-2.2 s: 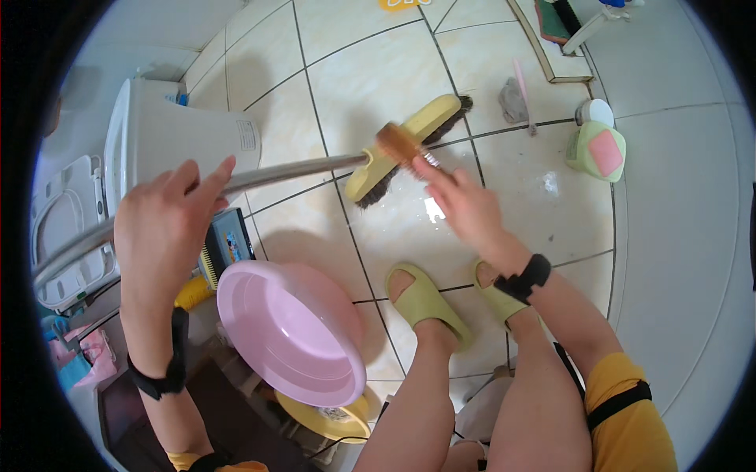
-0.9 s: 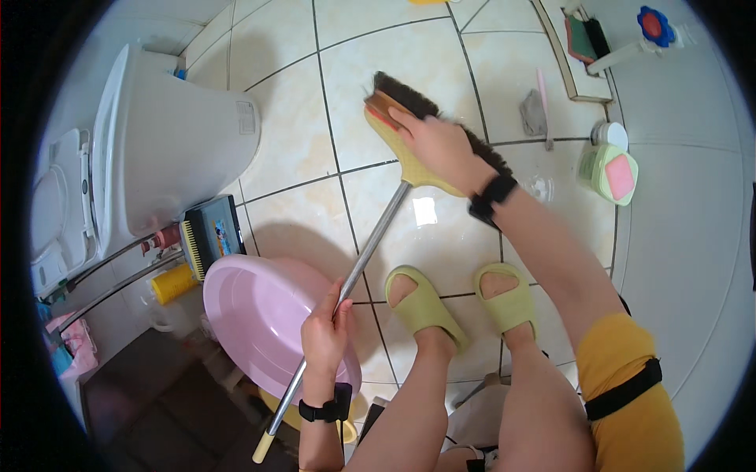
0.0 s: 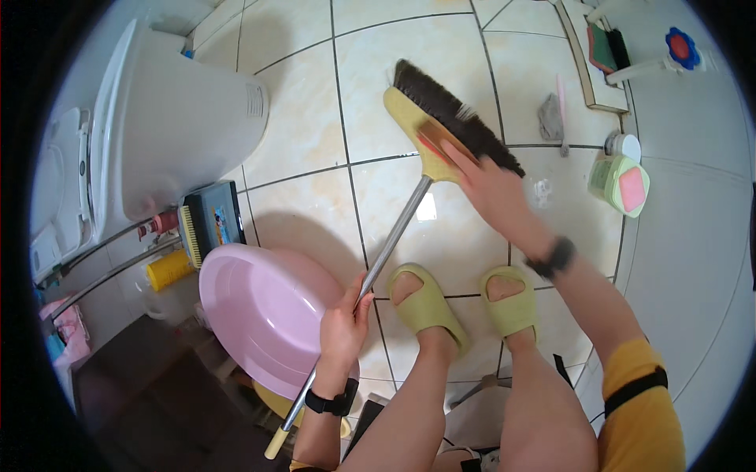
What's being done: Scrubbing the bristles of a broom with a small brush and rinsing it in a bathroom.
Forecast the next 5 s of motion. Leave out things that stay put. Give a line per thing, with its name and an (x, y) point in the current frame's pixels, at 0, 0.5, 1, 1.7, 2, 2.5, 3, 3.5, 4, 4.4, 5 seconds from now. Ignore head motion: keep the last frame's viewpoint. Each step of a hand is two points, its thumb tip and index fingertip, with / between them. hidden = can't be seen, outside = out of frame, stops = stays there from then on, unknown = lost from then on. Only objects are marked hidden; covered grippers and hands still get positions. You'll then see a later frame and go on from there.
yellow broom with metal handle: (422, 189) (416, 183) (407, 182) (407, 185) (404, 177) (400, 175) (417, 161) (432, 155) (408, 188) (413, 182) (458, 176)
wooden scrub brush with red bristles: (446, 144) (487, 182) (476, 180) (427, 165) (475, 176) (428, 150) (443, 128) (460, 111) (458, 114) (452, 139) (538, 143)
left hand: (370, 298)/(360, 278) (373, 294)/(362, 281) (369, 293)/(362, 281) (375, 290)/(367, 282) (372, 289)/(364, 283) (378, 294)/(370, 303) (365, 327)/(366, 365) (373, 314)/(376, 359) (359, 349)/(361, 391) (370, 334)/(371, 378) (362, 350)/(357, 405)
right hand: (463, 177)/(450, 144) (496, 215)/(487, 181) (486, 216)/(479, 183) (452, 208)/(444, 175) (480, 210)/(473, 179) (451, 198)/(442, 166) (484, 173)/(451, 144) (491, 159)/(468, 124) (506, 162)/(489, 129) (486, 185)/(464, 150) (540, 189)/(552, 149)

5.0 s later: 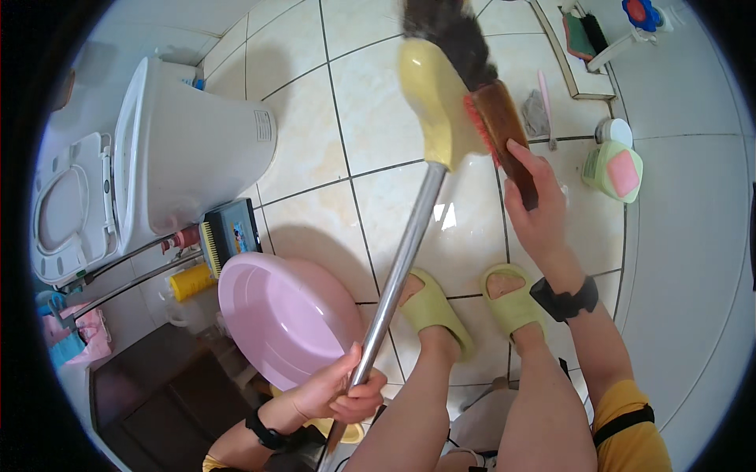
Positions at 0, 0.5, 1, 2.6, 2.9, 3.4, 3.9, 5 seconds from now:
yellow broom with metal handle: (433, 177) (392, 231) (427, 237) (428, 246) (435, 246) (432, 243) (424, 237) (416, 215)
wooden scrub brush with red bristles: (504, 136) (406, 209) (417, 166) (465, 216) (434, 210) (421, 182) (422, 180) (518, 158)
left hand: (351, 338)/(347, 392) (336, 317)/(334, 354) (365, 327)/(357, 357) (378, 336)/(365, 360) (378, 327)/(367, 350) (377, 328)/(366, 354) (381, 325)/(370, 353) (381, 308)/(376, 338)
right hand: (515, 181)/(515, 139) (437, 234)/(413, 214) (431, 194)/(419, 179) (476, 237)/(467, 215) (448, 230)/(438, 210) (434, 206)/(423, 185) (434, 207)/(424, 186) (521, 185)/(520, 160)

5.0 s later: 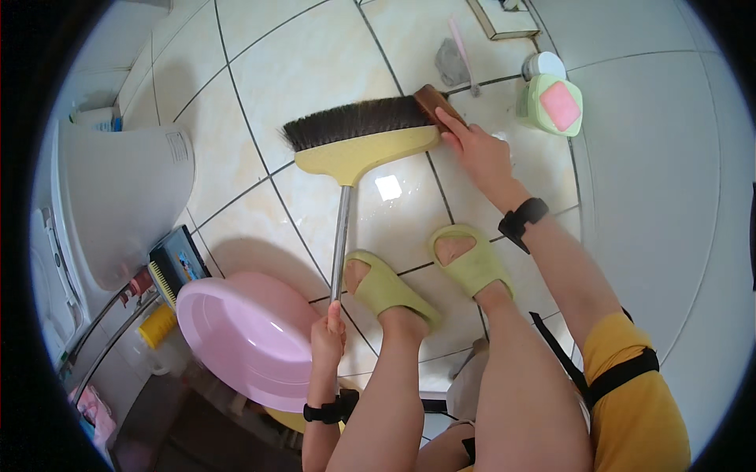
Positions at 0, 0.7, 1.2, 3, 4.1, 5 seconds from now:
yellow broom with metal handle: (346, 196) (340, 197) (347, 193) (286, 222) (276, 196) (271, 212)
wooden scrub brush with red bristles: (441, 111) (372, 132) (388, 111) (332, 164) (452, 106) (356, 116)
left hand: (334, 301)/(338, 333) (334, 301)/(338, 332) (338, 298)/(342, 332) (196, 351)/(172, 350) (169, 280)/(160, 259) (176, 275)/(167, 261)
right hand: (449, 139)/(444, 113) (392, 163)/(381, 143) (401, 138)/(385, 115) (370, 196)/(338, 167) (450, 137)/(449, 105) (368, 123)/(359, 107)

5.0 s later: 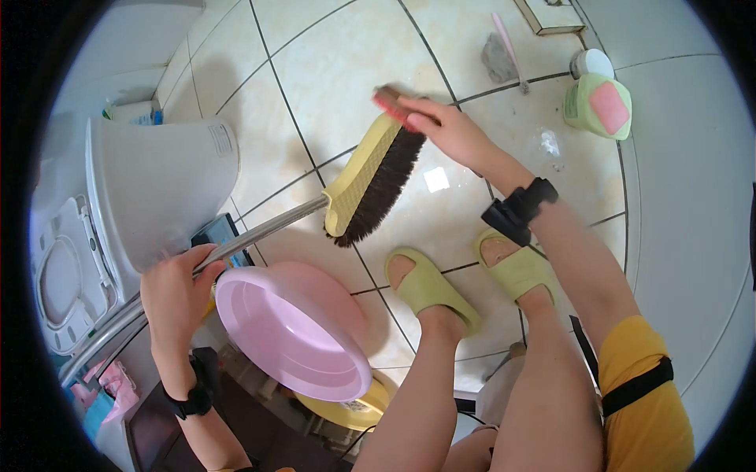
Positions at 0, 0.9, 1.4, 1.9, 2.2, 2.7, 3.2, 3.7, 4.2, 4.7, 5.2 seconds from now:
yellow broom with metal handle: (317, 204) (329, 224) (313, 192) (305, 139) (297, 116) (293, 130) (295, 134) (296, 156) (321, 149) (329, 149) (308, 125)
wooden scrub brush with red bristles: (403, 110) (386, 132) (423, 120) (424, 130) (369, 152) (386, 161) (423, 108) (358, 143) (385, 134) (367, 151) (466, 154)
left hand: (218, 263)/(209, 249) (236, 285)/(224, 277) (221, 272)/(200, 290) (196, 239)/(180, 262) (195, 206)/(175, 206) (201, 211)/(197, 188) (215, 226)/(212, 197) (201, 255)/(210, 205) (226, 257)/(236, 204) (244, 259)/(258, 202) (222, 243)/(219, 208)
right hand: (415, 117)/(406, 101) (394, 163)/(391, 135) (423, 147)/(428, 111) (424, 161)/(429, 122) (404, 165)/(381, 140) (414, 148)/(376, 157) (461, 110)/(418, 111) (388, 131)/(361, 149) (414, 134)/(380, 138) (409, 143)/(376, 152) (489, 176)/(465, 155)

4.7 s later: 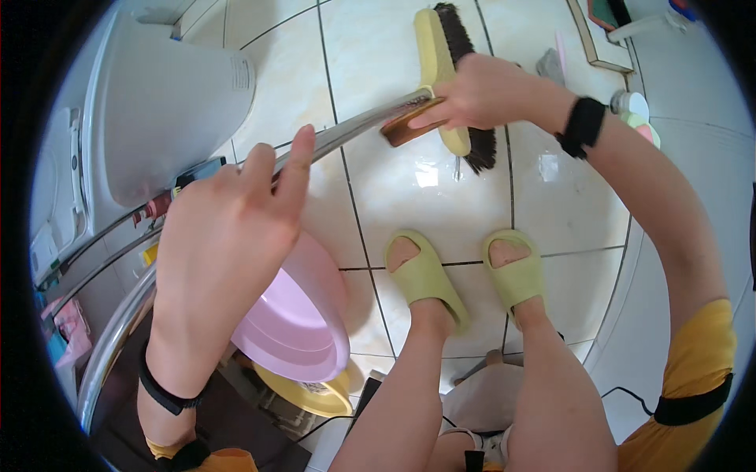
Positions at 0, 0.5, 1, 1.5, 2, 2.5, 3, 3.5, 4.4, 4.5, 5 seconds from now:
yellow broom with metal handle: (410, 100) (381, 71) (367, 106) (387, 132) (380, 155) (414, 196) (416, 201) (419, 201) (568, 6) outside outside
wooden scrub brush with red bristles: (413, 123) (505, 155) (424, 75) (491, 75) (488, 113) (463, 133) (462, 125) (528, 82) hidden hidden hidden
left hand: (266, 197)/(306, 133) (238, 174)/(248, 131) (277, 266)/(271, 244) (328, 281)/(323, 268) (359, 301)/(358, 288) (382, 316)/(383, 313) (382, 319)/(384, 315) (380, 319)/(382, 321) (403, 246)/(387, 219) (396, 246)/(380, 219) (368, 187)/(353, 177)
right hand: (458, 128)/(424, 127) (521, 182)/(504, 156) (444, 122)/(440, 75) (485, 115)/(486, 81) (495, 143)/(500, 110) (475, 158)/(467, 132) (477, 149)/(465, 127) (530, 118)/(530, 87) unknown

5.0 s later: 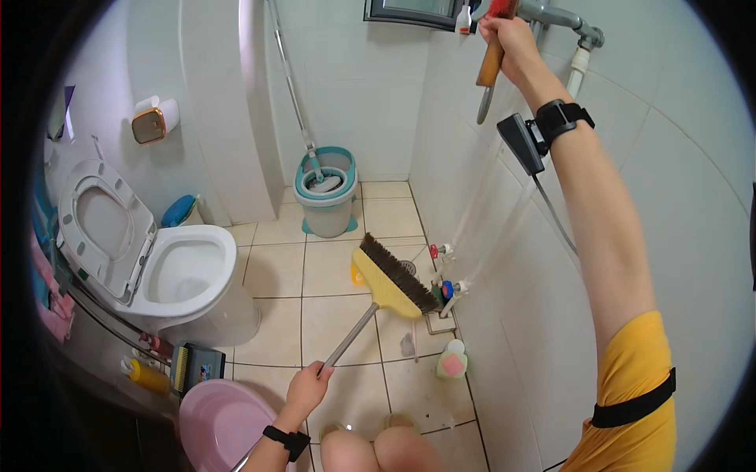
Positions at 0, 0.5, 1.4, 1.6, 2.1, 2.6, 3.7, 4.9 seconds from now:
yellow broom with metal handle: (371, 310) (387, 308) (382, 324) (382, 325) (377, 328) (388, 319) (385, 321) (376, 323)
wooden scrub brush with red bristles: (495, 41) (489, 189) (410, 314) (408, 307) (406, 304) (412, 298) (427, 308) (418, 177)
left hand: (332, 369)/(325, 371) (345, 360)/(336, 363) (349, 360)/(341, 366) (349, 362)/(339, 370) (362, 353)/(356, 356) (393, 326)/(389, 307) (395, 331)/(388, 312) (382, 340)/(375, 321)
right hand: (483, 21)/(480, 19) (478, 196)/(474, 176) (410, 324)/(413, 308) (410, 315)/(411, 303) (407, 313)/(409, 302) (410, 306)/(411, 297) (424, 317)/(426, 307) (445, 179)/(424, 157)

